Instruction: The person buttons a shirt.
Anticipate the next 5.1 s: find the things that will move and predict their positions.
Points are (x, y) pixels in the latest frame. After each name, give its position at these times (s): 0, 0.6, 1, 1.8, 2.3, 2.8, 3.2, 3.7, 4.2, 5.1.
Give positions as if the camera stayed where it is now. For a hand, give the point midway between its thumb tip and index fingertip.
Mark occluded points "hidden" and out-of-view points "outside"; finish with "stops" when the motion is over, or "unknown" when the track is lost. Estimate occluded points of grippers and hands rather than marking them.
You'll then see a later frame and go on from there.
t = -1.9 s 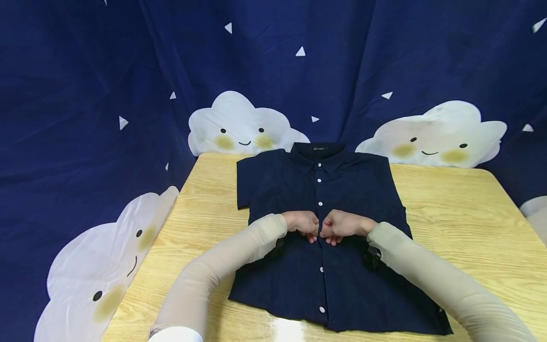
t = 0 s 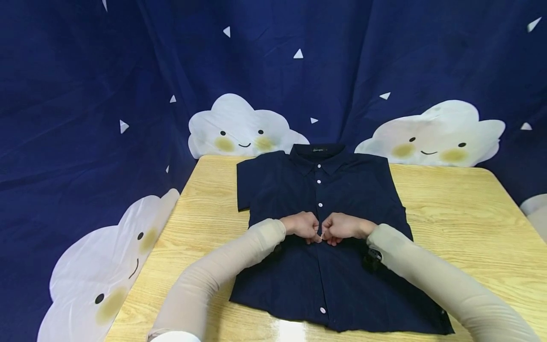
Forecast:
left hand: (319, 239) (318, 239) (317, 241) (314, 263) (317, 263) (319, 265) (323, 275) stops
right hand: (329, 239) (328, 239) (329, 240) (333, 255) (334, 269) (335, 276) (337, 279) (337, 277) stops

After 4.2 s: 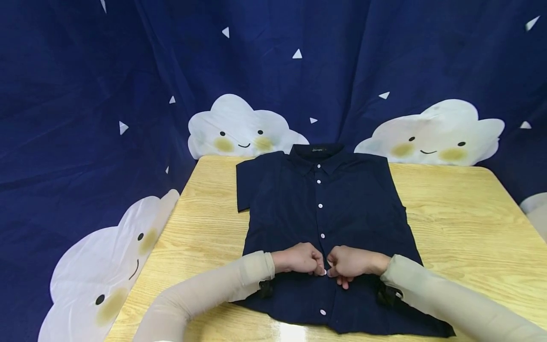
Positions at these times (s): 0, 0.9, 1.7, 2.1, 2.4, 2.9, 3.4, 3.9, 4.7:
left hand: (323, 274) (323, 274) (323, 274) (320, 275) (322, 276) (324, 279) (322, 275) (321, 275) (314, 286)
right hand: (333, 275) (333, 276) (334, 275) (330, 275) (331, 277) (332, 279) (331, 278) (332, 278) (336, 292)

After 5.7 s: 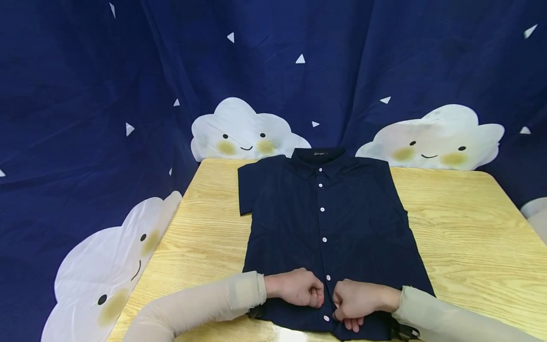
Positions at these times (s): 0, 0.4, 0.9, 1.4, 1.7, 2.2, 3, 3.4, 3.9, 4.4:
left hand: (321, 304) (327, 318) (327, 323) (324, 320) (325, 321) (327, 324) stops
right hand: (341, 320) (340, 320) (343, 329) (342, 329) (341, 332) (339, 331) (337, 328) stops

